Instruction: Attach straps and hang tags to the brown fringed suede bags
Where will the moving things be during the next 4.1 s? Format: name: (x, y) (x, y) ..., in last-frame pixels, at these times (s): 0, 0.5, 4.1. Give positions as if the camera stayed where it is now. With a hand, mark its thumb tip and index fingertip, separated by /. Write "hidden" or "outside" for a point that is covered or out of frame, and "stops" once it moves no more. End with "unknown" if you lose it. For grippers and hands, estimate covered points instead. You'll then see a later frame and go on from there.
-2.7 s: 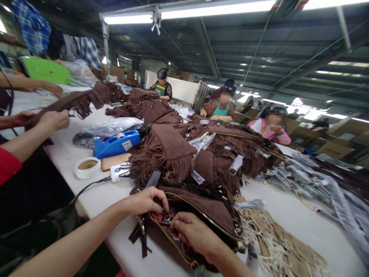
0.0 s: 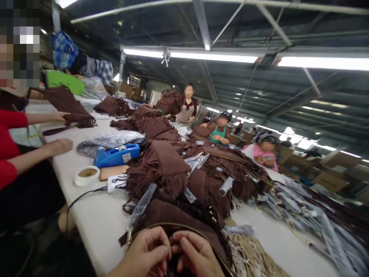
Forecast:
brown fringed suede bag: (182, 231) (178, 243) (187, 251)
left hand: (173, 252)/(167, 258) (171, 253)/(167, 257) (157, 263)/(169, 272)
right hand: (180, 242)/(171, 244) (175, 244)/(170, 254) unknown

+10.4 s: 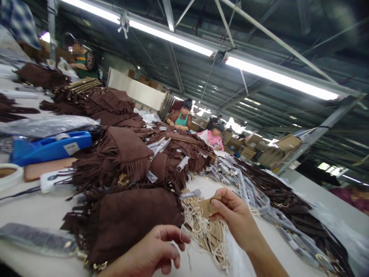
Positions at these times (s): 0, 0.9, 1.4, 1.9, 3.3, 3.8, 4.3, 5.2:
brown fringed suede bag: (137, 222) (137, 222) (137, 222) (137, 222) (136, 208) (137, 216) (140, 213) (134, 211)
plastic-wrapped bag strap: (37, 239) (37, 239) (37, 239) (37, 239) (57, 217) (65, 218) (15, 248) hidden
brown paper hang tag with string: (210, 208) (212, 222) (163, 245) (102, 274) (116, 216) hidden hidden (105, 227)
left hand: (177, 261)/(187, 248) (161, 255)/(159, 241) outside/(137, 268) outside (104, 223)/(108, 228) (81, 272)/(111, 242) (95, 228)/(101, 235) (99, 224)/(108, 228)
right hand: (211, 200)/(215, 203) (220, 215)/(222, 220) unknown

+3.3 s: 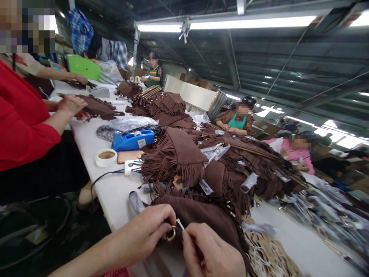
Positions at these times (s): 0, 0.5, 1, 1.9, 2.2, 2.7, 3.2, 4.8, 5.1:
brown fringed suede bag: (199, 223) (198, 232) (201, 229) (199, 227) (198, 227) (198, 228) (196, 229) (200, 223) (200, 223)
plastic-wrapped bag strap: (137, 203) (140, 203) (113, 213) hidden hidden hidden hidden (136, 258) (136, 258)
brown paper hang tag with string: (181, 225) hidden hidden (167, 227) (165, 230) (166, 231) (167, 232) (165, 241) (157, 236)
left hand: (168, 225)/(173, 234) (149, 262)/(173, 247) (158, 222)/(162, 231) (163, 222)/(169, 230) (163, 218)/(161, 224) (160, 230)/(162, 225) (161, 232)/(161, 226) (156, 206)/(158, 216) (160, 203)/(159, 214)

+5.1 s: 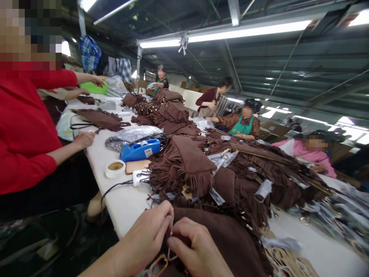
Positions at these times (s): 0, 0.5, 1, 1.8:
brown paper hang tag with string: (171, 254) (178, 249) (176, 251) (178, 266)
left hand: (172, 217)/(171, 228) (173, 250)/(172, 247) (174, 244)/(168, 249) (166, 242)/(164, 244)
right hand: (171, 239)/(168, 247) (174, 235)/(171, 244) (177, 240)/(174, 232) outside/(177, 259)

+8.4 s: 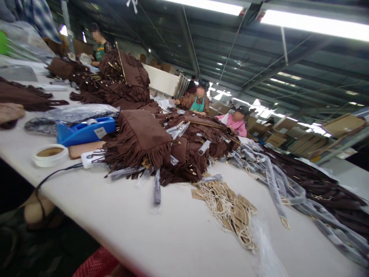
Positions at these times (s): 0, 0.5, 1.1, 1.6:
light blue face mask: hidden (120, 235) (155, 223) (162, 195)

